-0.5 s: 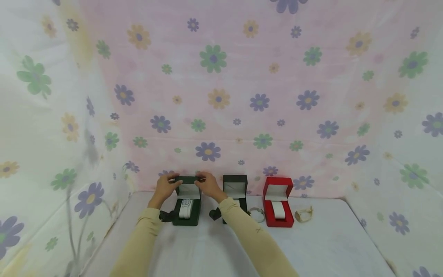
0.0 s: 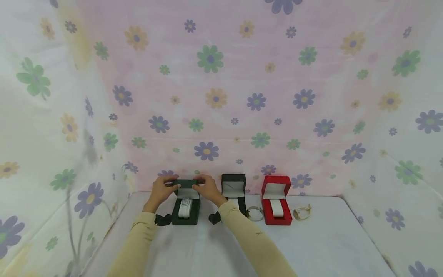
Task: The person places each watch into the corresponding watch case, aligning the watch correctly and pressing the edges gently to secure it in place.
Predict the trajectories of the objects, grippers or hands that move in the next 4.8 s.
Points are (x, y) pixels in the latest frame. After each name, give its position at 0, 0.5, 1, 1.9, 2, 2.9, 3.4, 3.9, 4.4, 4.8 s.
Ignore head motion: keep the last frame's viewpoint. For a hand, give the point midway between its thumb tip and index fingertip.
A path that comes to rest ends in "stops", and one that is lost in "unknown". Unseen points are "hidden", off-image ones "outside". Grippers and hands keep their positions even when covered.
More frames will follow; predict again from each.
left hand: (174, 180) (173, 186) (172, 191) (172, 212) (172, 212) (174, 216) (192, 227) (214, 218) (225, 205) (228, 207)
right hand: (188, 183) (188, 187) (187, 192) (184, 214) (184, 213) (188, 223) (215, 255) (241, 230) (244, 213) (244, 214)

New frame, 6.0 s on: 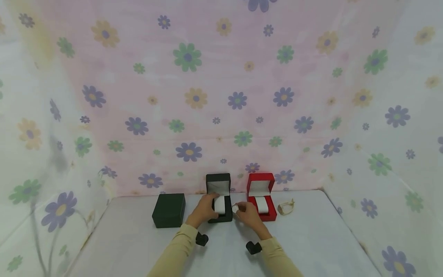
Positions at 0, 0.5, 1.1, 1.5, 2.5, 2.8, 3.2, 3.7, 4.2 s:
white watch cushion: (219, 205) (220, 204) (218, 200) (215, 201) (208, 216) (208, 219) (208, 222) (217, 235) (221, 240)
round-faced watch with white strap: (235, 209) (235, 213) (233, 225) (232, 232) (232, 251) (233, 251) (234, 246) (236, 235) (235, 231)
left hand: (214, 206) (215, 204) (213, 200) (210, 201) (203, 217) (203, 219) (203, 223) (210, 234) (215, 240)
right hand: (232, 209) (231, 211) (227, 223) (227, 230) (227, 246) (227, 244) (228, 239) (230, 227) (228, 223)

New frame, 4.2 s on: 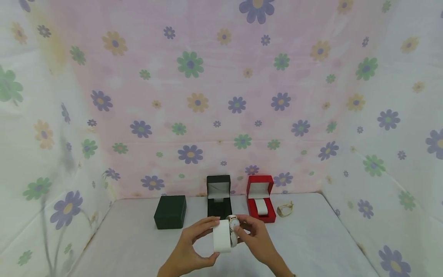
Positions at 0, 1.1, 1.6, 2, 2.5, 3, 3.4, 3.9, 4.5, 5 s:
white watch cushion: (221, 236) (226, 236) (225, 232) (225, 231) (224, 235) (228, 233) (227, 235) (227, 245) (227, 249) (224, 248)
round-faced watch with white strap: (235, 226) (234, 230) (230, 227) (230, 226) (229, 231) (235, 227) (232, 229) (231, 239) (233, 243) (229, 242)
right hand: (228, 221) (225, 233) (225, 233) (227, 231) (226, 236) (230, 230) (230, 233) (232, 239) (231, 242) (229, 242)

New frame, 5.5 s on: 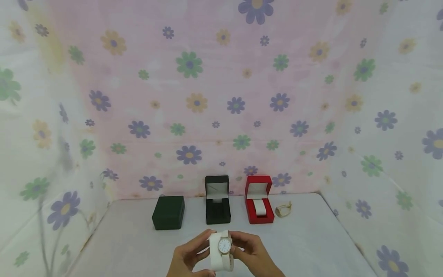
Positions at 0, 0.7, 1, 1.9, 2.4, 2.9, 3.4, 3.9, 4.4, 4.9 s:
white watch cushion: (220, 252) (220, 242) (220, 243) (226, 244) (228, 236) (230, 234) (229, 229) (233, 232) (233, 236) (231, 237)
round-faced watch with white strap: (224, 246) (223, 235) (223, 236) (230, 235) (233, 228) (233, 228) (233, 220) (234, 223) (236, 229) (234, 232)
left hand: (208, 247) (208, 238) (209, 241) (215, 238) (218, 232) (220, 232) (221, 226) (225, 227) (226, 229) (224, 231)
right hand: (223, 238) (224, 231) (224, 234) (228, 233) (229, 231) (229, 231) (230, 220) (231, 222) (230, 227) (229, 227)

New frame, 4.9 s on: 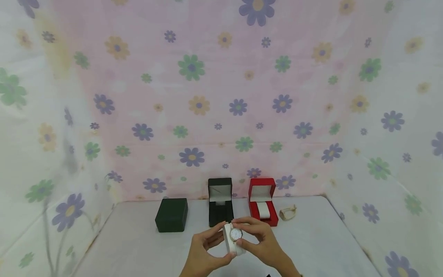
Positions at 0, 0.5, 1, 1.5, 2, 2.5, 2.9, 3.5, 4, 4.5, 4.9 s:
white watch cushion: (233, 240) (234, 244) (232, 253) (232, 261) (231, 263) (229, 263) (227, 259) (227, 261) (226, 259) (226, 235) (224, 218)
round-faced watch with white strap: (236, 235) (235, 240) (231, 247) (232, 257) (231, 257) (230, 257) (227, 253) (227, 256) (226, 253) (226, 230) (223, 215)
left hand: (226, 234) (227, 239) (221, 247) (220, 255) (220, 255) (217, 256) (216, 252) (217, 255) (217, 253) (218, 233) (216, 217)
right hand: (231, 230) (229, 234) (228, 245) (227, 248) (226, 249) (225, 249) (228, 250) (228, 253) (227, 251) (225, 232) (223, 217)

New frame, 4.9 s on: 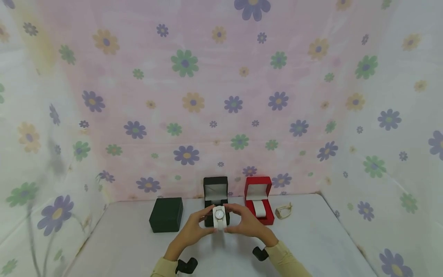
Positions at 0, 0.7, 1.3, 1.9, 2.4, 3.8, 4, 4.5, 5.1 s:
white watch cushion: (219, 218) (218, 209) stops
round-faced watch with white strap: (219, 215) (218, 205) stops
left hand: (212, 217) (211, 208) (210, 206) (209, 206) (208, 206) (208, 205) (208, 206) (205, 205) (198, 184)
right hand: (218, 217) (216, 210) (216, 208) (215, 208) (213, 207) (214, 206) (214, 206) (215, 208) (223, 190)

